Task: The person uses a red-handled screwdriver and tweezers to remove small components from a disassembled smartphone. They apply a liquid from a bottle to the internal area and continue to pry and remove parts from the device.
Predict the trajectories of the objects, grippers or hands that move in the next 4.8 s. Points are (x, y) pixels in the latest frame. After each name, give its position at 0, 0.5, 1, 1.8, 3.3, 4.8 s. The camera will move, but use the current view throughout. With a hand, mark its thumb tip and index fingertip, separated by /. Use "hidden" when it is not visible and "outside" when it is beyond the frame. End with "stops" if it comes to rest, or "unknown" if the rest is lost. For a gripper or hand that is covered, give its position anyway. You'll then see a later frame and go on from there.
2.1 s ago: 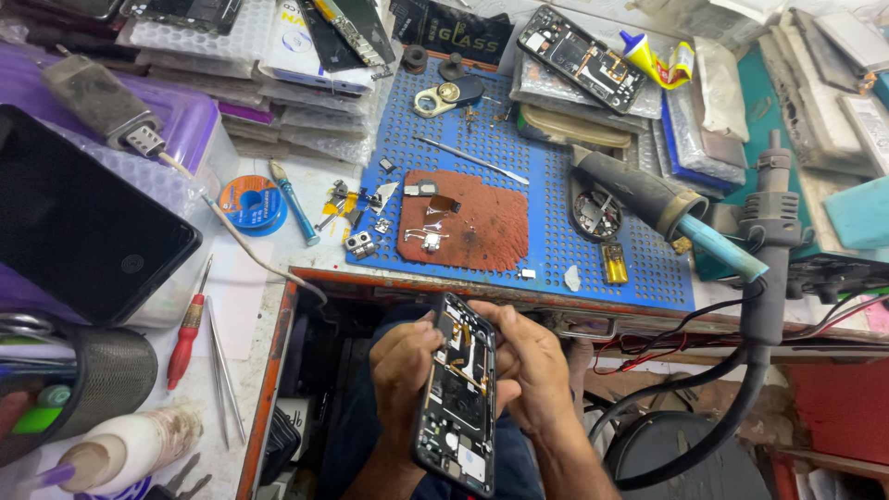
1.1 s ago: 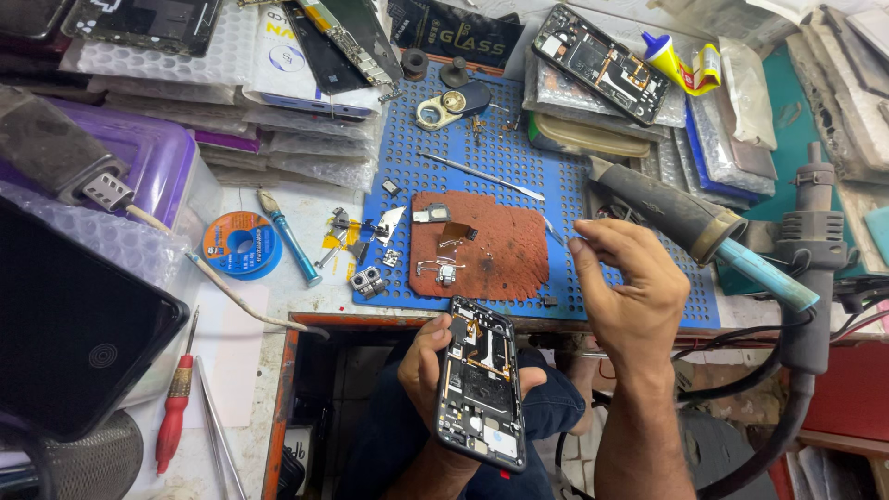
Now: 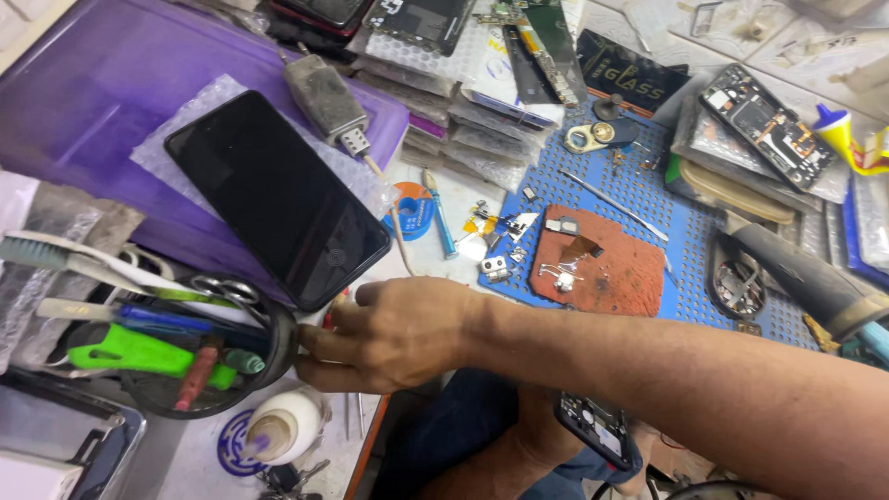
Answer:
disassembled black smartphone: (594, 424) (597, 419) (609, 392) (601, 379) (611, 392) (606, 393)
red-handled screwdriver: (335, 306) (374, 302) outside outside (755, 334) (817, 377)
small grey metal bracket: hidden hidden hidden hidden (736, 333) (756, 346)
left hand: (642, 408)/(560, 345) (650, 402)/(566, 341) (669, 396)/(584, 332) (633, 397)/(565, 340) (665, 409)/(581, 337) (664, 409)/(581, 337)
right hand: (348, 363)/(306, 359) (373, 376)/(355, 349) outside outside (750, 338)/(760, 319) (806, 381)/outside

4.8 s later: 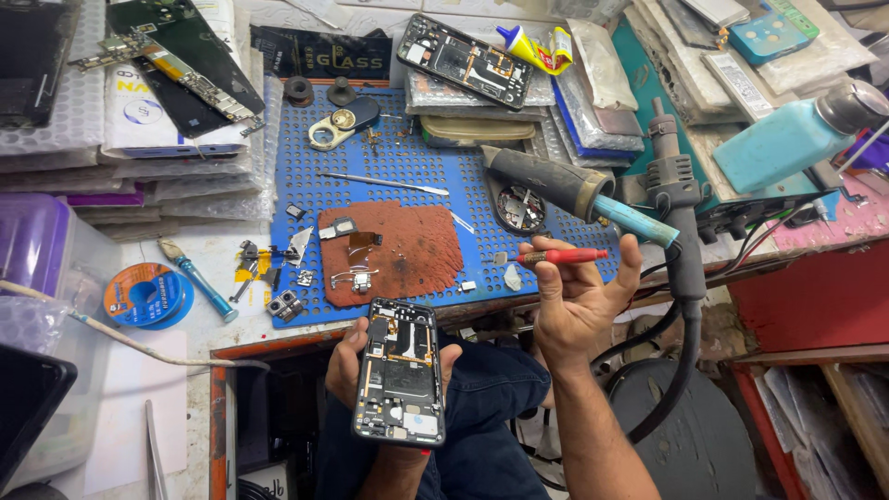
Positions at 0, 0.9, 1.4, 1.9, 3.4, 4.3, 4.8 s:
red-handled screwdriver: (558, 256) (447, 213) (446, 214) (446, 212) (442, 227) (439, 233) (434, 240)
small grey metal bracket: (500, 258) (397, 238) (396, 241) (396, 241) (399, 251) (398, 255) (395, 258)
left hand: (460, 351)/(350, 337) (456, 349)/(335, 348) (454, 352)/(342, 344) stops
right hand: (543, 268)/(625, 237) (439, 229)/(474, 185) (437, 232)/(472, 185) (437, 230)/(471, 183) (441, 242)/(461, 204) (435, 250)/(457, 213) (428, 256)/(448, 225)

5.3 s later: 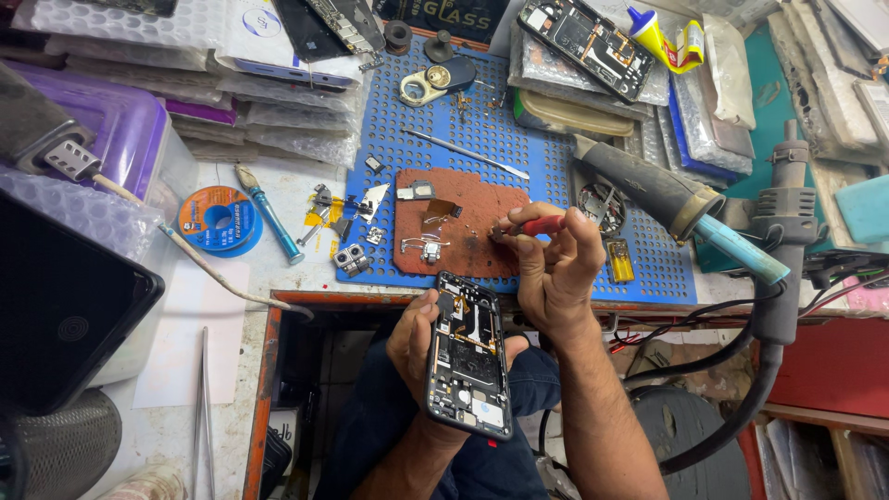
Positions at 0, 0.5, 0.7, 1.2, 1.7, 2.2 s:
red-handled screwdriver: (540, 225) (547, 225) (559, 240) (523, 289) (516, 286) (510, 285)
left hand: (528, 346)/(427, 311) (530, 343)/(428, 310) (529, 346)/(423, 313) (515, 342)/(417, 313) (496, 336)/(419, 313) (500, 337)/(417, 314)
right hand: (517, 241)/(569, 216) (526, 239)/(577, 216) (541, 250)/(609, 229) (509, 311)/(559, 283) (504, 299)/(545, 279) (501, 299)/(537, 279)

